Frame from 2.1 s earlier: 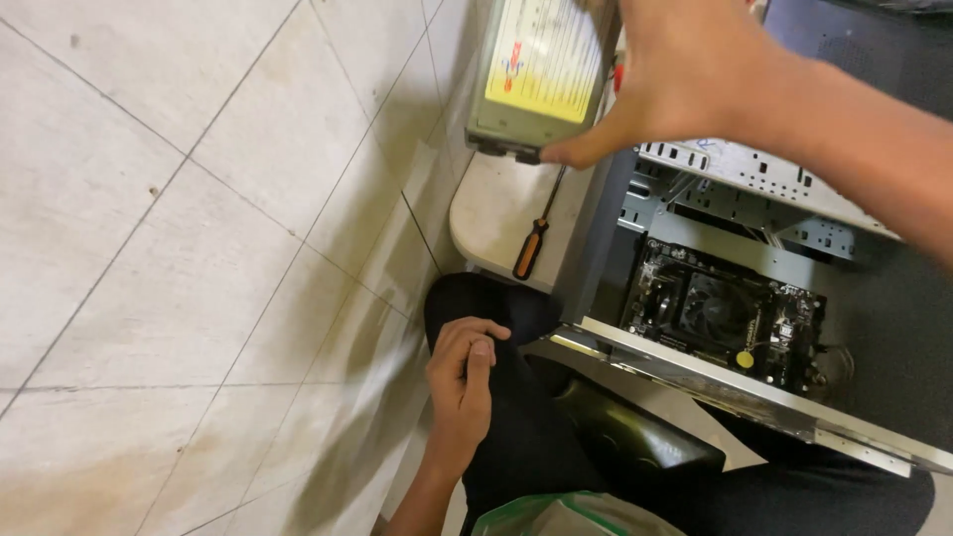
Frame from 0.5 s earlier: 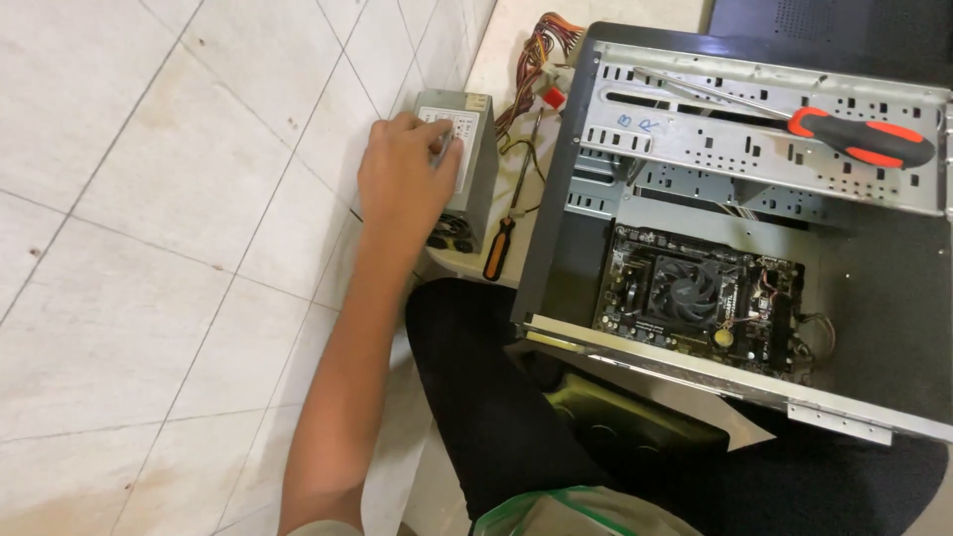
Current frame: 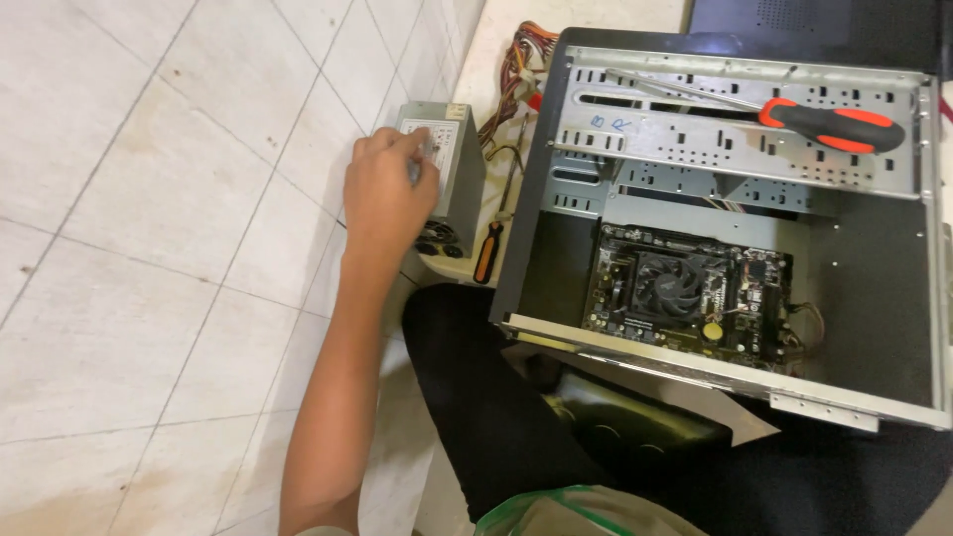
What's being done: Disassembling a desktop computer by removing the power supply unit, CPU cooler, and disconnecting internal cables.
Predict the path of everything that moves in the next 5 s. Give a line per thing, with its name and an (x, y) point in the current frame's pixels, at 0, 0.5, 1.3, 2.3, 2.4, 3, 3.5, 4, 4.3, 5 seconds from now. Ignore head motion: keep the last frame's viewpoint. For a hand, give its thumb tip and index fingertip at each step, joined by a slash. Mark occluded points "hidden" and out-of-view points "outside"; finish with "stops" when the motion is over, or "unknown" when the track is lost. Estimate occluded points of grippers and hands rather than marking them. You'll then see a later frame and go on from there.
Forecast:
left hand: (424, 167)/(425, 138) (655, 303)/(652, 275) (668, 298)/(663, 266) (645, 311)/(674, 247) (646, 309)/(677, 249) (620, 244)/(619, 252) (598, 234)/(595, 224) (599, 245)/(584, 216) (595, 249)/(581, 214) (602, 198)/(598, 182)

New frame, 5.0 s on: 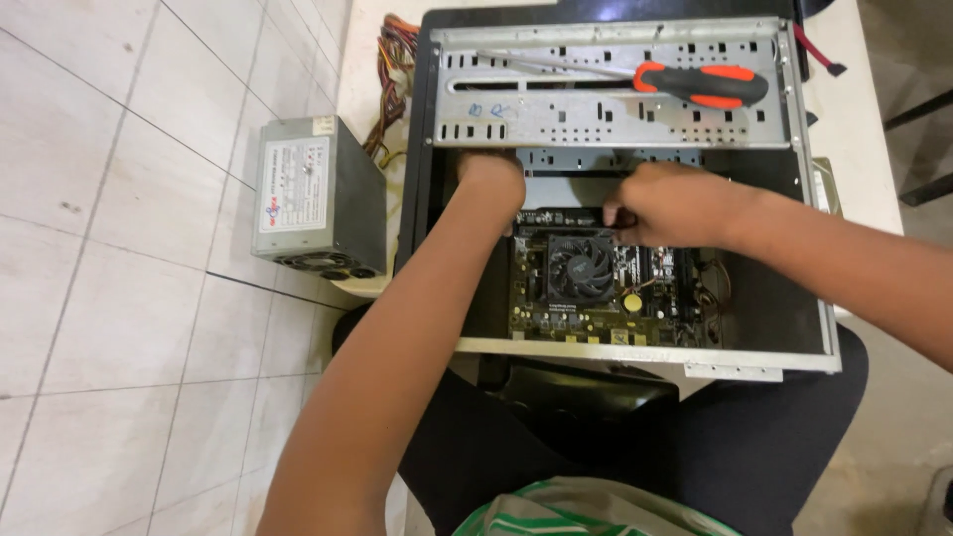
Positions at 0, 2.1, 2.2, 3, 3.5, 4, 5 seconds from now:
RAM stick: (561, 217) hidden (730, 7) hidden hidden hidden (796, 35)
red SATA cable: (812, 48) (812, 48) (812, 48) (769, 1) outside outside (807, 138)
left hand: (510, 181)/(505, 164) (516, 230)/(519, 226) (519, 232)/(520, 224) (521, 235)/(521, 214) (519, 235)/(522, 213) (521, 232)/(524, 212) (520, 228)/(528, 204)
right hand: (610, 240)/(622, 232) outside outside/(803, 7) (784, 37)/(774, 38) (756, 64)/(759, 74) (750, 13)/(745, 24) (828, 201)/(826, 206)

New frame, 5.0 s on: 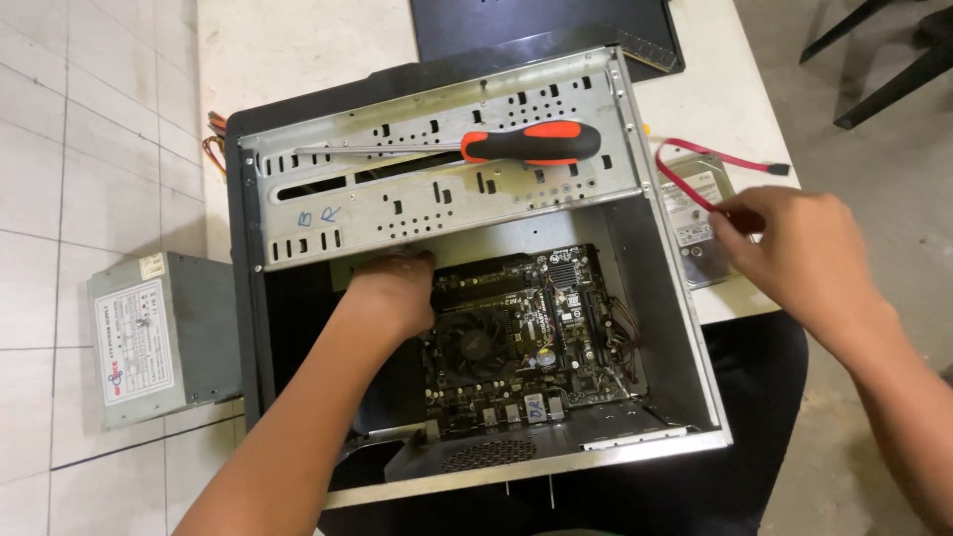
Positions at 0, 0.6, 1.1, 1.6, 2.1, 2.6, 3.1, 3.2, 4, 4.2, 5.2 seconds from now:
RAM stick: (645, 52) (645, 52) (638, 51) outside outside outside outside outside outside stops
black vented case side panel: (529, 19) (529, 19) (529, 19) (529, 19) (529, 19) (529, 19) (529, 19) (529, 19) (529, 19) outside (389, 8)
left hand: (414, 310)/(423, 274) (413, 313)/(427, 273) (416, 318)/(424, 267) (418, 316)/(424, 271) (418, 316)/(426, 268) (409, 312)/(422, 267) (404, 313)/(416, 269) (409, 315)/(420, 271) (415, 313)/(427, 273) (417, 311)/(427, 274) (348, 299)/(357, 276)
right hand: (721, 222)/(722, 225) (686, 293)/(662, 288) (647, 33)/(649, 10) (637, 28)/(659, 16) (624, 18)/(643, 7) outside outside outside (633, 37)/(653, 21) (608, 37)/(649, 21) outside

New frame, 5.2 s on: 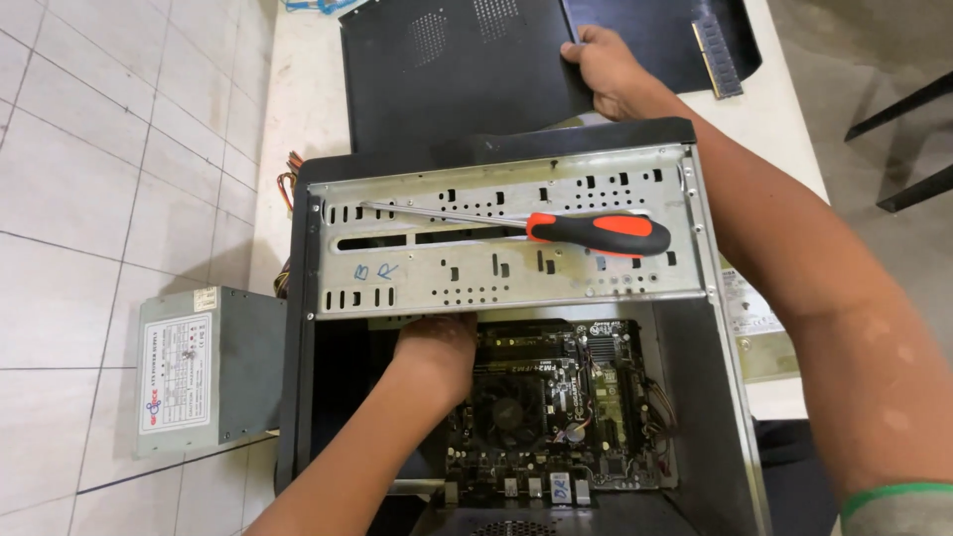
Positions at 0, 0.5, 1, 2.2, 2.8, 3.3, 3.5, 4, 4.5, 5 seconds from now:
large orange and black screwdriver: (558, 229) (558, 229) (558, 229) (581, 232) (635, 338) (684, 433) (678, 430) (675, 393) (619, 376) (598, 384)
black vented case side panel: (462, 63) (426, 77) (395, 116) stops
left hand: (378, 335)/(388, 311) (439, 347)/(450, 325) (456, 377)/(475, 372) (540, 494)/(507, 398) (493, 374)/(524, 309) (464, 427)/(531, 374) (464, 436)/(532, 377) (468, 435)/(556, 379) (466, 445)/(553, 371) (464, 449)/(547, 378)
right hand: (563, 42)/(554, 44) (540, 97)/(541, 78) (821, 112)/(786, 79) (549, 300)/(555, 221) unknown

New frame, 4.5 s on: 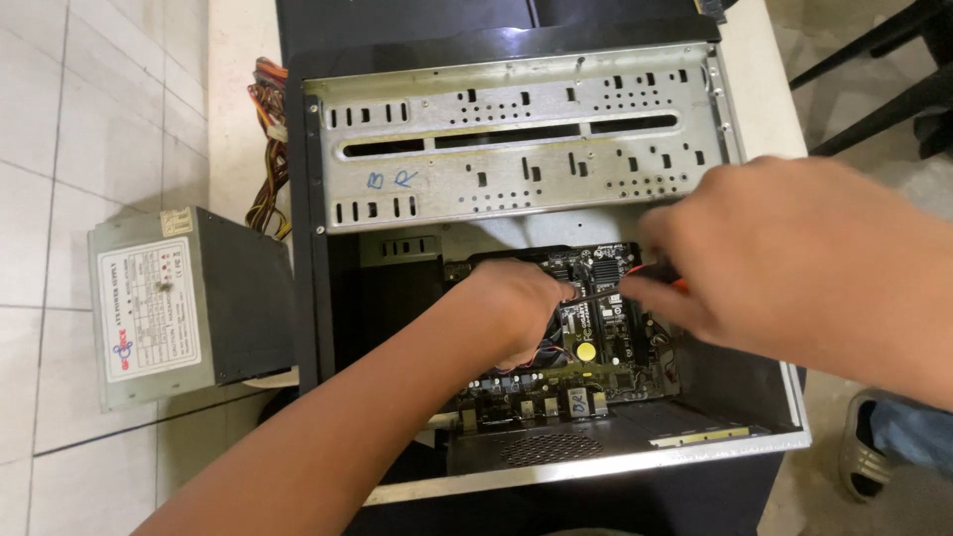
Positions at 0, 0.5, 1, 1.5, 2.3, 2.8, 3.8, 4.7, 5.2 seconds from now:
large orange and black screwdriver: (654, 277) (633, 286) (613, 294) (632, 292) (665, 272) (649, 281) (630, 286) (639, 282) (634, 279)
right hand: (637, 290)/(716, 276) (657, 284)/(673, 315) (690, 304)/(652, 291) (662, 338)/(599, 263) (664, 287)/(636, 179) (660, 318)/(639, 218) (646, 283)/(619, 197) (629, 295)/(631, 199) (664, 283)/(624, 201)

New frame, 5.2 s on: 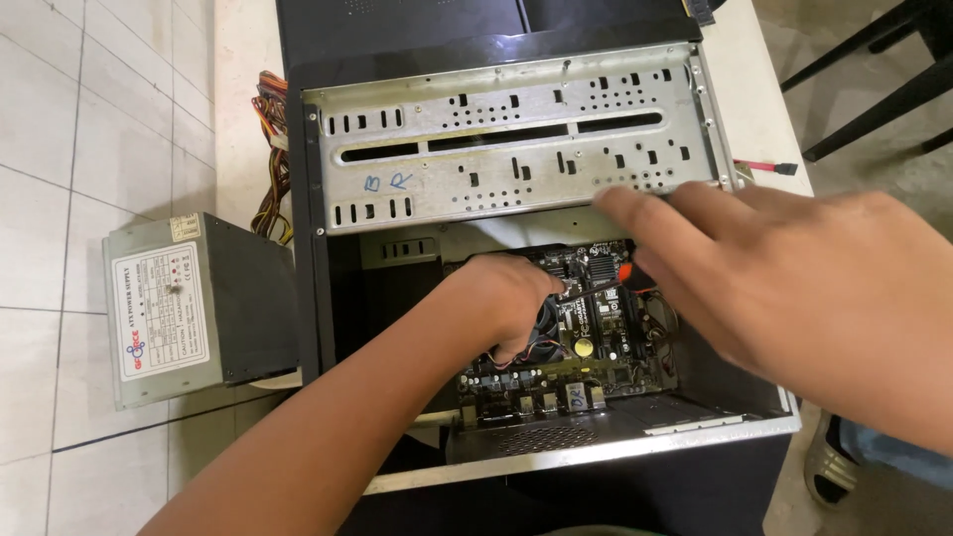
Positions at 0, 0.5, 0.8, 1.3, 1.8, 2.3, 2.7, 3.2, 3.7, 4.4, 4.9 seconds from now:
large orange and black screwdriver: (631, 272) (642, 267) (629, 264) (631, 294) (647, 278) (623, 245) (671, 282) (684, 356) (683, 356) (695, 364) (691, 361)
left hand: (497, 362)/(562, 282) (495, 362)/(562, 281) (494, 361)/(562, 281) (500, 362)/(563, 281) (495, 361)/(562, 281) (497, 363)/(562, 281) (498, 349)/(565, 281) (521, 296)/(544, 291) (505, 292)/(524, 279) (476, 365)/(462, 364) (523, 304)/(519, 287)
right hand: (656, 272)/(615, 195) (655, 288)/(609, 171) (651, 281)/(587, 184) (651, 327)/(556, 238) (632, 283)/(607, 172) (647, 317)/(573, 199) (663, 294)/(689, 245) (674, 353)/(697, 336) (671, 356)/(699, 336) (687, 366)/(725, 351) (676, 362)/(716, 347)

